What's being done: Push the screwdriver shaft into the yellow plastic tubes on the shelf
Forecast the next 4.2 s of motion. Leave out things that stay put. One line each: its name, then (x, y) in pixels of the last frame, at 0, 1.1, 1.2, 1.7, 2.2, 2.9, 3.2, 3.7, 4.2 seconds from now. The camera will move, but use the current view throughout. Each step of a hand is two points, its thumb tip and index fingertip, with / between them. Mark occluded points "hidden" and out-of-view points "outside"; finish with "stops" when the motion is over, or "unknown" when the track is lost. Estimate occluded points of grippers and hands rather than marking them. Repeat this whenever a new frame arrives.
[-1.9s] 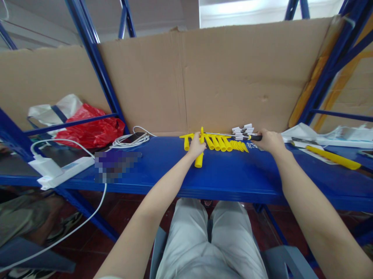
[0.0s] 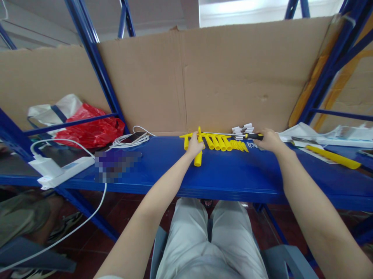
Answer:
black and yellow screwdriver: (244, 136) (243, 136) (243, 136) (244, 138) (245, 138) (246, 138) (245, 138) (244, 141) (240, 148)
right hand: (253, 140)/(252, 136) (252, 140)/(252, 136) (252, 141)/(252, 137) (252, 141)/(253, 137) (254, 141)/(255, 136) (255, 142)/(255, 138) (254, 142)/(254, 139) (258, 143)/(255, 140) (251, 149)/(248, 147)

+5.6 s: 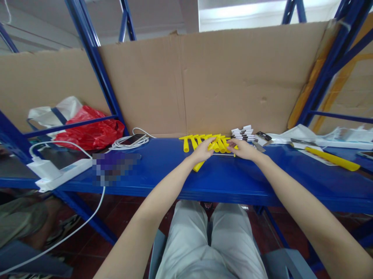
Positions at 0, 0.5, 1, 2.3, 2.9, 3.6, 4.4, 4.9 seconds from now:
yellow T-shaped plastic tube handle: (206, 154) (208, 155) (208, 155) (206, 155) (206, 154) (248, 146) (225, 142) (212, 140)
left hand: (212, 150)/(218, 138) (215, 152)/(223, 142) (215, 153)/(224, 142) (213, 151)/(220, 140) (214, 149)/(218, 135) (254, 142)/(254, 139) (232, 136)/(234, 126) (208, 145)/(220, 134)
right hand: (227, 147)/(224, 145) (224, 145)/(223, 149) (224, 145)/(224, 149) (256, 148)/(255, 150) (255, 143)/(258, 147) (267, 134)/(265, 135) (253, 144)/(250, 147) (251, 144)/(248, 150)

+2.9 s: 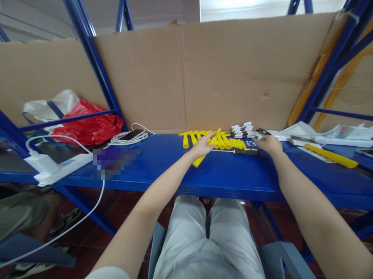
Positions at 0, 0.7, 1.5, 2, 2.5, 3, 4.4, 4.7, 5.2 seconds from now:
yellow T-shaped plastic tube handle: (206, 150) (247, 142) (225, 138) (212, 136) (221, 145) stops
left hand: (213, 145)/(217, 132) (254, 138)/(254, 135) (232, 132)/(234, 122) (208, 142)/(220, 131) (215, 148)/(230, 143) (216, 148)/(230, 145) stops
right hand: (254, 140)/(257, 144) (267, 131)/(265, 132) (253, 141)/(250, 144) (251, 141)/(247, 147) unknown

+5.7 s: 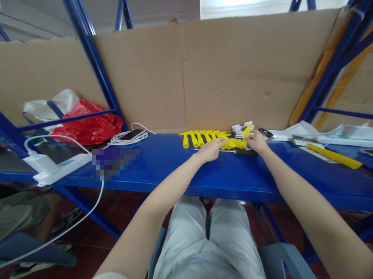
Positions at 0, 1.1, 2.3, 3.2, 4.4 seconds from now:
yellow T-shaped plastic tube handle: (222, 144) (222, 144) (222, 144) (184, 132) (178, 139)
left hand: (217, 147)/(228, 141) (217, 147)/(229, 142) (218, 148)/(227, 138) (184, 136)/(185, 128) (182, 139)/(182, 135)

